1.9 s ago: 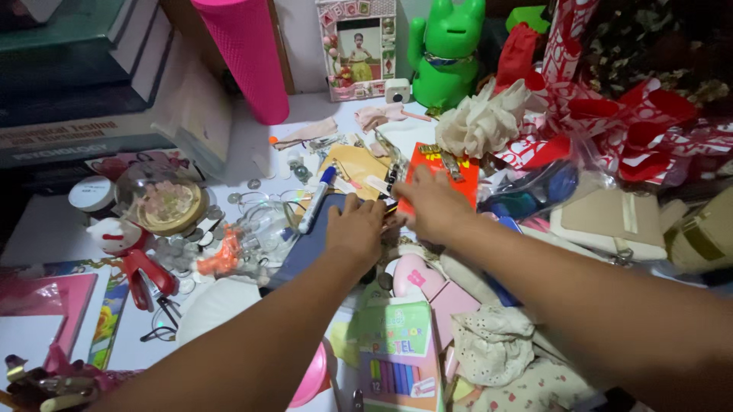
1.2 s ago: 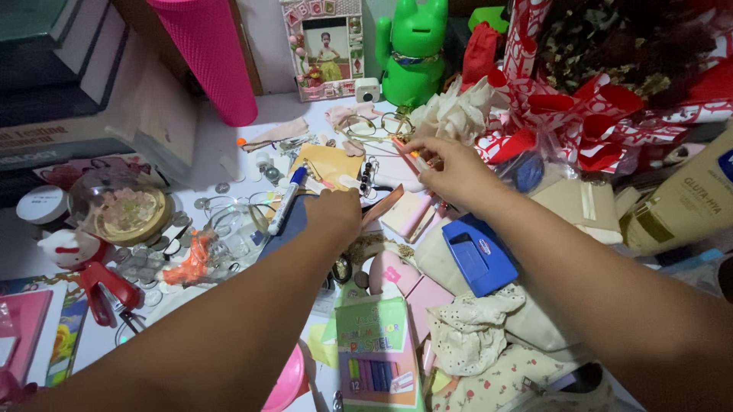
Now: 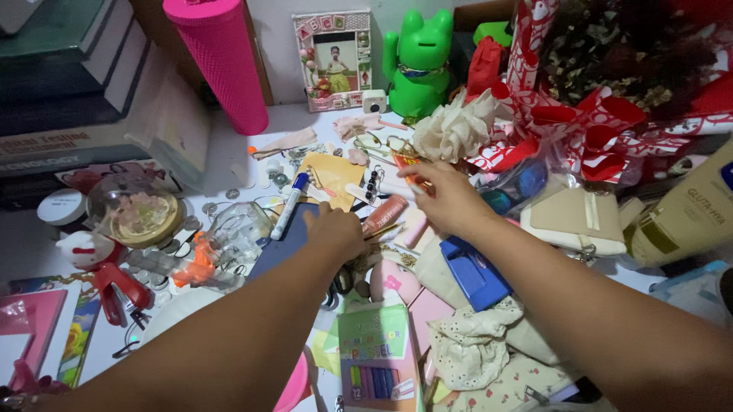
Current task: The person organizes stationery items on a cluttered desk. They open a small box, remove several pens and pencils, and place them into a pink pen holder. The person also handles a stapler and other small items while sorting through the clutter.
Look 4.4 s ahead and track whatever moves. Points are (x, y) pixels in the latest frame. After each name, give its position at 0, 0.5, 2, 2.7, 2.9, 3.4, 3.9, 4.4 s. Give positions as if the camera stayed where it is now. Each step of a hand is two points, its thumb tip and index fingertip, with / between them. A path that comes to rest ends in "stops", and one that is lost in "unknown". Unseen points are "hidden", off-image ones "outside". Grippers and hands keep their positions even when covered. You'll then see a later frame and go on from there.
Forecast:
red-orange booklet: (412, 173) (425, 170) (428, 203) stops
yellow and black striped pencil: (383, 230) (347, 205) outside hidden hidden hidden hidden hidden
left hand: (366, 246)/(352, 236) (345, 226)/(339, 205) (379, 368)/(395, 366) outside outside outside outside outside
right hand: (422, 200)/(405, 175) (436, 192)/(420, 164) (416, 307)/(413, 318) outside outside outside/(29, 411) outside (280, 321)/(291, 293)

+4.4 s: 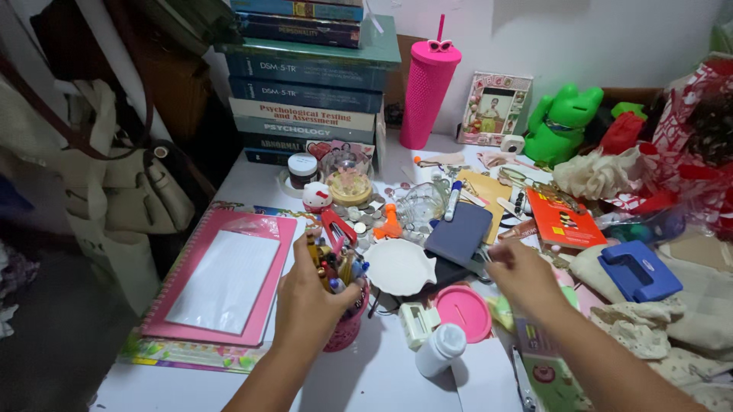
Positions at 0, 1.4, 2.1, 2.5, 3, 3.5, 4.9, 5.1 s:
clear plastic ruler: (467, 262) (467, 201) (452, 180) (408, 215) (425, 174) (417, 185) (444, 129) (405, 153)
left hand: (364, 285)/(317, 233) (356, 271)/(334, 242) (367, 272)/(325, 216) (365, 287)/(327, 227) (373, 298)/(332, 230) (391, 281)/(365, 223) (363, 276)/(345, 216) (360, 275)/(332, 206)
right hand: (483, 263)/(487, 248) (619, 93)/(608, 96) (551, 89)/(543, 94) (455, 111)/(448, 121) (476, 82)/(462, 99) (495, 101)/(471, 121) (399, 202)/(389, 201) (371, 229)/(368, 228)

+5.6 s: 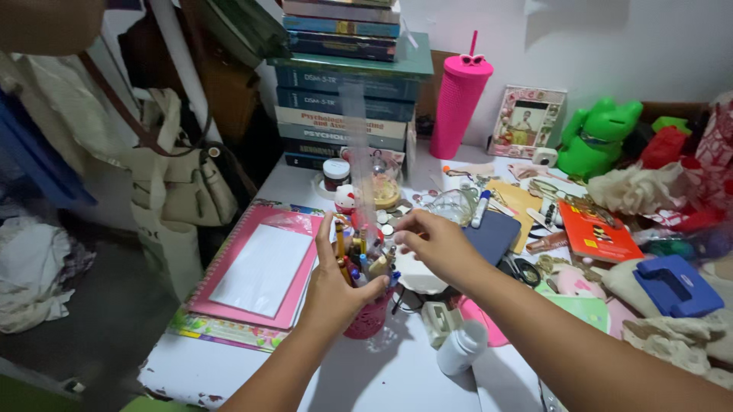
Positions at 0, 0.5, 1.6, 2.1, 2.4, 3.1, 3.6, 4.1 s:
black-handled scissors: (517, 270) (509, 279) (563, 240) (497, 217) (436, 246) (371, 250) (386, 248) (394, 242)
pink pen holder with pens: (368, 312) (381, 307) (383, 305) (380, 307) (377, 308) (379, 310) (382, 302) (385, 301)
left hand: (387, 281)/(328, 213) (391, 272)/(341, 234) (390, 269)/(352, 248) (386, 267)/(357, 245) (384, 269)/(349, 244) (400, 290)/(356, 248) (402, 315)/(370, 252) (405, 312)/(367, 250)
right hand: (403, 236)/(402, 232) (514, 295)/(514, 270) (579, 230)/(585, 229) (538, 157)/(530, 184) (443, 193)/(444, 220) (401, 251)/(382, 247) (486, 255)/(483, 250) (485, 254)/(485, 241)

